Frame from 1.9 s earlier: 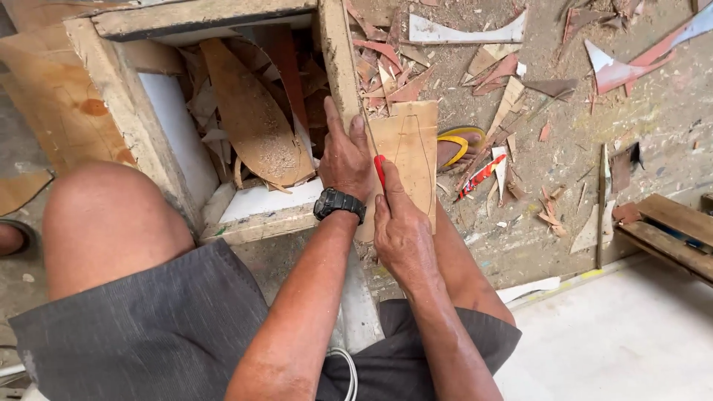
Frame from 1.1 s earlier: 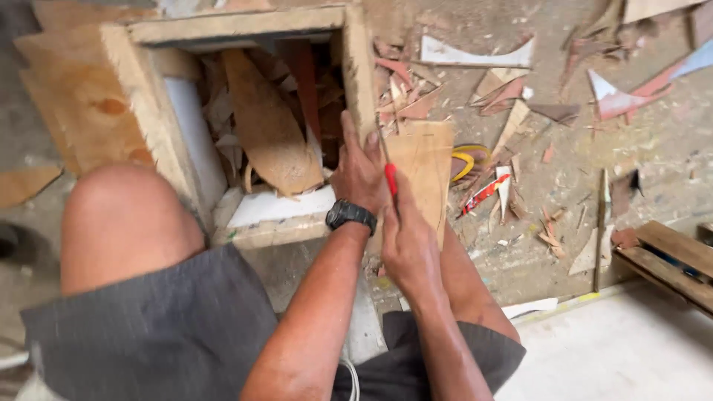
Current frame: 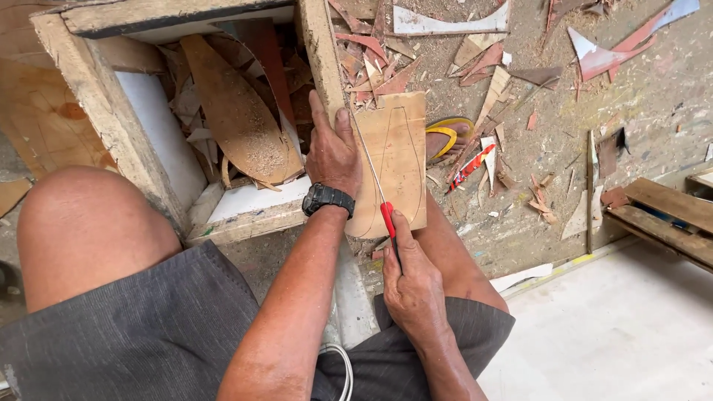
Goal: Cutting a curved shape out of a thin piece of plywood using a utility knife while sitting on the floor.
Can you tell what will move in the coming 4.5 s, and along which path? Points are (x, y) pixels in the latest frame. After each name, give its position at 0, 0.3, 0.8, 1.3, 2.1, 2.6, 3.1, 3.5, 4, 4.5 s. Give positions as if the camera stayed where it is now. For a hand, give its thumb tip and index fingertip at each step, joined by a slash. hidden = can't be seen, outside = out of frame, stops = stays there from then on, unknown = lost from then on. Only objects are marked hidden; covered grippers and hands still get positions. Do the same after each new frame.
red-handled saw knife: (385, 207) (363, 146) (370, 163) (363, 147) (365, 155) (365, 158) (363, 152) (373, 132) (390, 187) (385, 200)
thin plywood piece with drawn outline: (388, 163) (393, 154) (392, 154) (393, 159) (393, 159) (392, 160) (393, 155) (402, 157) (390, 157) (389, 160)
right hand: (390, 254)/(397, 213) (370, 193)/(370, 151) (370, 211)/(374, 170) (370, 182)/(372, 141) (368, 194)/(370, 152) (366, 196)/(369, 153) (364, 183)/(365, 145) (366, 175)/(371, 129) (391, 238)/(395, 198) (387, 243)/(391, 201)

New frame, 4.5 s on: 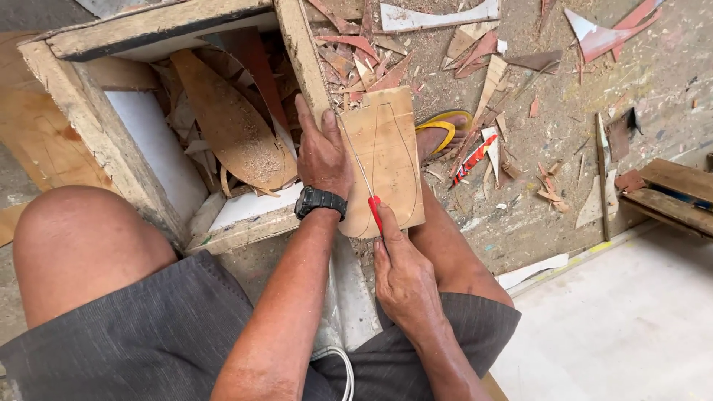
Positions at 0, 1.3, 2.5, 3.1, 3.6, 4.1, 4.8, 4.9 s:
red-handled saw knife: (373, 202) (390, 232) (367, 184) (358, 164) (389, 237) (368, 184) (363, 181) (367, 175)
right hand: (378, 245)/(379, 202) (395, 273)/(395, 230) (369, 227)/(365, 185) (362, 200)/(359, 160) (392, 277)/(392, 235) (372, 238)/(371, 192) (368, 224)/(368, 181) (369, 223)/(369, 182)

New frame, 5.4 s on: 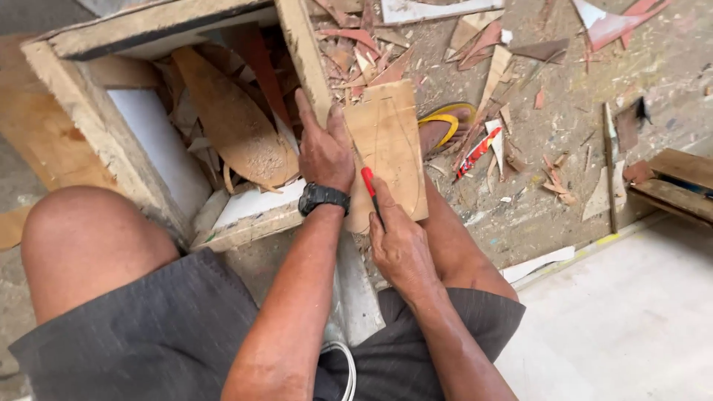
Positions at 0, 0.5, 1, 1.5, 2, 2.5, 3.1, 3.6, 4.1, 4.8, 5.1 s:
red-handled saw knife: (365, 174) (370, 174) (378, 188) (369, 181) (405, 250) (391, 222) (378, 189) (371, 184) (400, 235) (376, 197) (372, 190)
left hand: (338, 108)/(298, 91) (366, 106)/(301, 86) (361, 106)/(294, 87) (359, 108)/(291, 90) (355, 105)/(290, 87) (354, 105)/(290, 84) (354, 105)/(290, 86) (353, 100)/(291, 82) (353, 103)/(291, 84) (354, 106)/(289, 89) (342, 110)/(291, 93)
right hand: (373, 218)/(372, 178) (375, 224)/(374, 180) (387, 241)/(388, 197) (378, 235)/(381, 190) (414, 303)/(415, 260) (399, 281)/(399, 232) (382, 243)/(384, 196) (380, 230)/(378, 186) (408, 285)/(409, 242) (382, 245)/(384, 203) (374, 236)/(378, 196)

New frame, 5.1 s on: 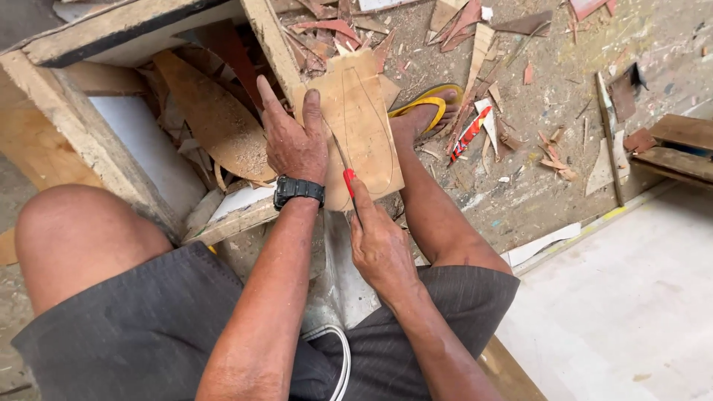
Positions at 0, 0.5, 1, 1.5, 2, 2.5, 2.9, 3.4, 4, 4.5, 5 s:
red-handled saw knife: (349, 175) (358, 205) (340, 163) (365, 204) (359, 190) (360, 186) (376, 220) (346, 178) (346, 164) (360, 209) (344, 170)
thin plywood piece with drawn outline: (351, 130) (346, 125) (343, 124) (347, 122) (349, 129) (353, 121) (353, 125) (351, 127) (350, 119) stops
left hand: (312, 95)/(258, 82) (315, 101)/(270, 85) (315, 101)/(269, 84) (316, 104)/(264, 86) (317, 107)/(266, 88) (341, 155)/(306, 139) (347, 160)/(323, 156) (342, 162)/(323, 158) (343, 154)/(323, 150) stops
right hand: (355, 221)/(356, 180) (366, 253)/(361, 199) (352, 206)/(348, 163) (374, 257)/(374, 208) (367, 241)/(368, 191) (366, 231)/(367, 186) (386, 273)/(385, 222) (357, 218)/(357, 176) (350, 201)/(353, 158) (361, 253)/(370, 206) (357, 203)/(354, 162)

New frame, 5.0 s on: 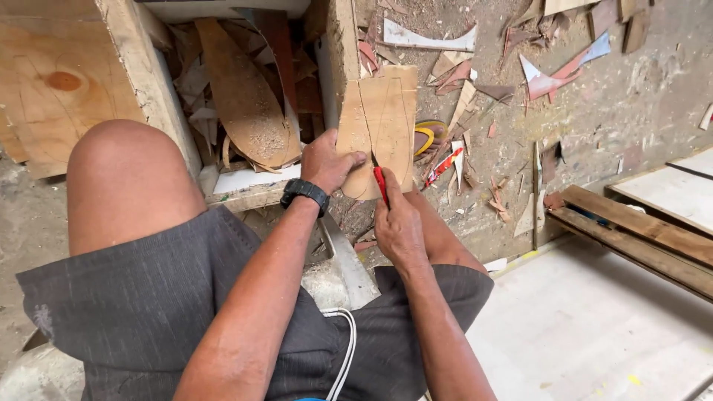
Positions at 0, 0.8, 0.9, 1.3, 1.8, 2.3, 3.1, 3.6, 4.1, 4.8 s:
red-handled saw knife: (378, 173) (376, 169) (379, 176) (391, 220) (379, 174) (396, 220) (386, 198) (380, 170) (401, 227) (386, 184)
thin plywood piece with drawn outline: (378, 131) (381, 130) (381, 134) (375, 137) (381, 129) (379, 133) (371, 125) (377, 117) (369, 124) (374, 116)
left hand: (367, 161)/(350, 156) (368, 159)/(351, 152) (367, 160)/(351, 153) (367, 159)/(350, 155) (367, 159)/(348, 156) (359, 156)/(348, 149) (363, 154)/(346, 150) (367, 151)/(347, 146) (358, 152)/(346, 149) (355, 150)/(345, 147)
right hand: (384, 202)/(386, 168) (380, 198)/(378, 167) (384, 203)/(384, 173) (394, 247)/(396, 211) (384, 208)/(384, 174) (398, 260)/(402, 220) (391, 229)/(391, 194) (380, 201)/(381, 166) (408, 267)/(411, 227) (385, 215)/(390, 181)

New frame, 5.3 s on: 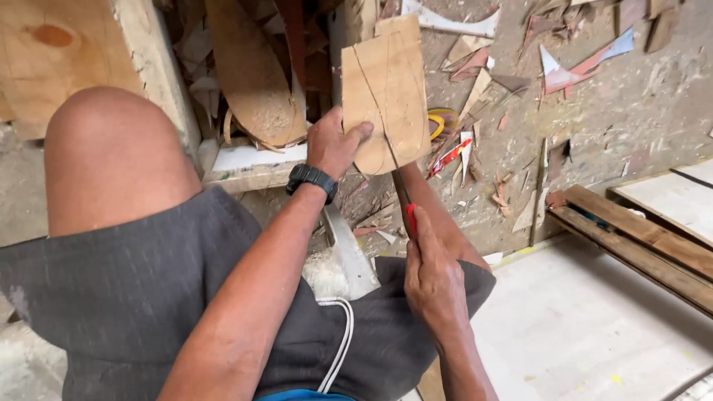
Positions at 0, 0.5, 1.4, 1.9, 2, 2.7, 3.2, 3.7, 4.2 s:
red-handled saw knife: (410, 208) (410, 205) (413, 206) (412, 213) (404, 202) (407, 198) (398, 184) (385, 155) (403, 199)
left hand: (363, 135)/(353, 128) (363, 130)/(356, 121) (364, 123)/(359, 105) (363, 129)/(354, 121) (364, 131)/(353, 125) (367, 127)/(354, 124) (368, 129)/(354, 127) stops
right hand: (410, 256)/(418, 216) (412, 248)/(419, 207) (417, 248)/(427, 207) (413, 256)/(420, 214) (405, 234)/(411, 195) (407, 231)/(406, 196) (402, 219)/(405, 185) (388, 181)/(390, 147) (404, 231)/(406, 196)

